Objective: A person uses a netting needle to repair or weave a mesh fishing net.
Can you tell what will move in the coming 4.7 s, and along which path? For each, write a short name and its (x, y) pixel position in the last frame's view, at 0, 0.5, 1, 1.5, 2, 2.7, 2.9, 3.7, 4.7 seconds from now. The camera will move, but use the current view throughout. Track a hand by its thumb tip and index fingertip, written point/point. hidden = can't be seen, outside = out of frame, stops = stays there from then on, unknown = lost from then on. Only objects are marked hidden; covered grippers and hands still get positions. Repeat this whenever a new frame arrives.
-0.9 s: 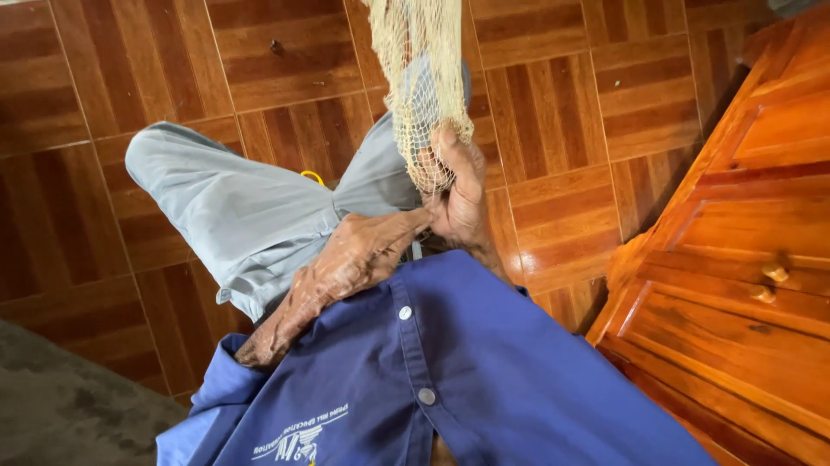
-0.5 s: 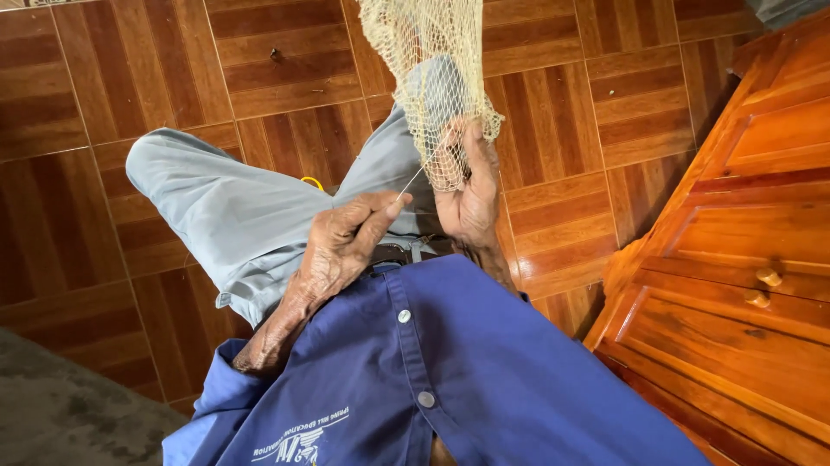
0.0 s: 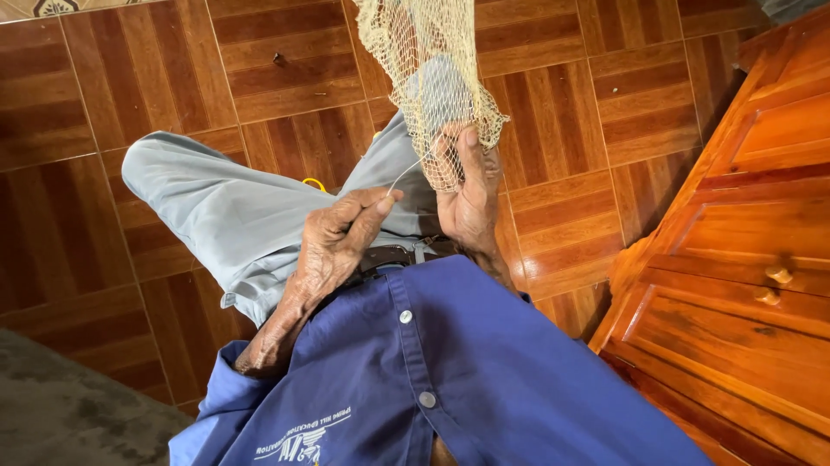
cream mesh fishing net: (432, 85) (432, 82) (436, 86) (425, 82) (434, 73) (439, 76) (452, 80) (436, 81) (433, 82)
wooden netting needle: hidden hidden (283, 184) (370, 175) (266, 186) (324, 173) (386, 172) (407, 169) (426, 160)
left hand: (389, 206)/(400, 193) (367, 203)/(379, 192) (305, 151)/(340, 144) (354, 191)/(359, 186) (270, 199)/(271, 183) (322, 195)/(326, 183) (377, 188)/(382, 170) (391, 185)/(399, 172) (400, 174)/(416, 158)
right hand: (473, 136)/(466, 123) (471, 137)/(463, 132) (471, 131)/(462, 122) (467, 139)/(463, 126) (458, 142)/(461, 124) (446, 166)/(464, 155) (455, 160)/(476, 148) (446, 167)/(456, 149) (445, 158)/(452, 142)

